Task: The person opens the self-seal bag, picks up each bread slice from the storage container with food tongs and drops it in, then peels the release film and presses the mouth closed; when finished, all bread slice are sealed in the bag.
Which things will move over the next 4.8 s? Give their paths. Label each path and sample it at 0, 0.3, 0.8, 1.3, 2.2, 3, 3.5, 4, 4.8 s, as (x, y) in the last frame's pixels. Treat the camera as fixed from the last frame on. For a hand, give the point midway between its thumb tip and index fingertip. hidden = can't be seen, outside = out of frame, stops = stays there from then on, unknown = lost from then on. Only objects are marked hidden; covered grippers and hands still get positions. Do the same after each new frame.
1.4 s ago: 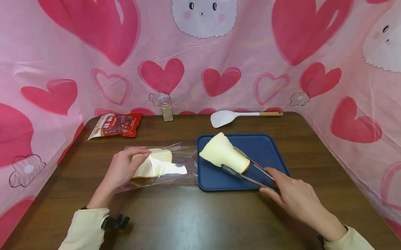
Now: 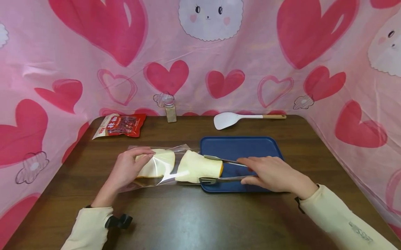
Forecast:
metal food tongs: (237, 172) (231, 168) (218, 164) (214, 162) (214, 163) (213, 165) (213, 166) (213, 165) (203, 165)
white bread slice: (199, 168) (192, 167) (182, 166) (175, 164) (175, 164) (174, 165) (174, 165) (174, 164) (166, 167)
left hand: (151, 156) (151, 156) (151, 155) (156, 158) (159, 163) (165, 162) (165, 163) (163, 160) (161, 155)
right hand: (240, 175) (233, 171) (222, 166) (217, 164) (216, 166) (215, 168) (215, 169) (215, 168) (206, 167)

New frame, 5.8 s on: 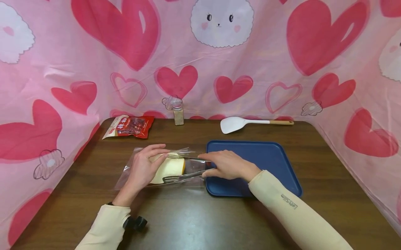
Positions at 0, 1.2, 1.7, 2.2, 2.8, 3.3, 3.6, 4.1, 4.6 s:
metal food tongs: (198, 167) (201, 168) (200, 168) (197, 166) (194, 164) (192, 164) (194, 165) (208, 166) (245, 163)
white bread slice: (165, 168) (165, 168) (163, 167) (161, 163) (159, 158) stops
left hand: (167, 154) (169, 156) (169, 156) (169, 155) (168, 155) (168, 154) (169, 154) (169, 157) (173, 163)
right hand: (200, 168) (205, 170) (205, 171) (202, 169) (199, 168) (197, 168) (198, 170) (212, 169) (246, 165)

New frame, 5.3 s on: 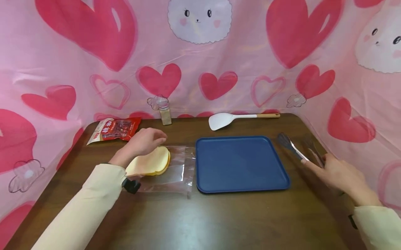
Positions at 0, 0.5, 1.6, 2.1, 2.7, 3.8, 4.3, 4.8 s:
white bread slice: (149, 162) (149, 162) (145, 158) (146, 159) (160, 151) (160, 156) (164, 157) (161, 161)
white bread slice: (151, 167) (151, 167) (149, 160) (151, 153) (160, 143) (157, 148) (169, 161) (168, 161)
clear self-seal bag: (157, 169) (160, 168) (158, 160) (160, 155) (165, 145) (165, 147) (171, 150) (168, 150)
left hand: (165, 141) (171, 147) (160, 135) (150, 128) (138, 125) (130, 125) (136, 118) (147, 123)
right hand: (319, 167) (317, 169) (296, 147) (215, 160) (192, 143) (184, 134) (184, 136) (178, 143)

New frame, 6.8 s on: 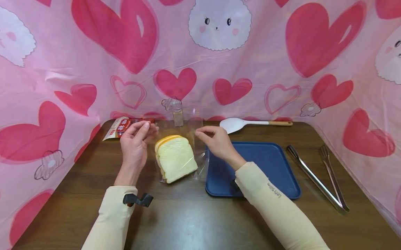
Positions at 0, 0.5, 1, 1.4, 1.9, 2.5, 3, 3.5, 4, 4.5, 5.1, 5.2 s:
white bread slice: (171, 154) (166, 157) (163, 161) (165, 161) (166, 162) (167, 165) (167, 162) (169, 157) stops
clear release film strip: hidden hidden hidden hidden hidden hidden (170, 129) (188, 109) (205, 103) (226, 96) (245, 97) (252, 101)
left hand: (146, 122) (147, 121) (154, 123) (155, 125) (158, 126) (160, 130) (159, 127) (154, 121) (152, 122) (150, 122) stops
right hand: (196, 132) (171, 123) (151, 122) (153, 124) (156, 124) (161, 125) (172, 115) (196, 99) (219, 92) (246, 86) (275, 88) (279, 89)

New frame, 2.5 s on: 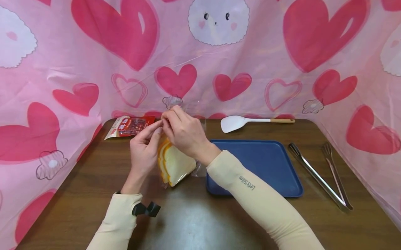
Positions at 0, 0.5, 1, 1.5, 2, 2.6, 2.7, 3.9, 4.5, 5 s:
white bread slice: (166, 160) (167, 157) (169, 152) stops
clear release film strip: hidden (167, 117) (185, 98) (203, 93) (225, 88) (244, 90) (251, 94) (310, 164) (297, 167) (298, 175)
left hand: (160, 125) (158, 122) (154, 116) (151, 117) stops
right hand: (160, 120) (171, 109) (195, 93) (218, 86) (246, 81) (275, 82) (279, 83) (316, 133) (291, 141) (261, 126)

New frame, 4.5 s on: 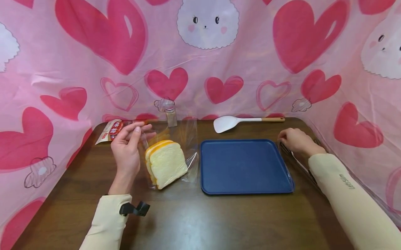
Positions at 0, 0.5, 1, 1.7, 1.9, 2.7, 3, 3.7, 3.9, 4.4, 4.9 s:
clear release film strip: (286, 167) (287, 176) stops
left hand: (140, 124) (140, 124) (139, 123) (129, 120) (131, 121) (136, 125) (134, 126) (134, 126) (134, 126) (134, 128) (135, 131)
right hand: (281, 140) (252, 127) (189, 123) (192, 118) (192, 120) (193, 120) (196, 121) (198, 119) (199, 119) (202, 121) (202, 121)

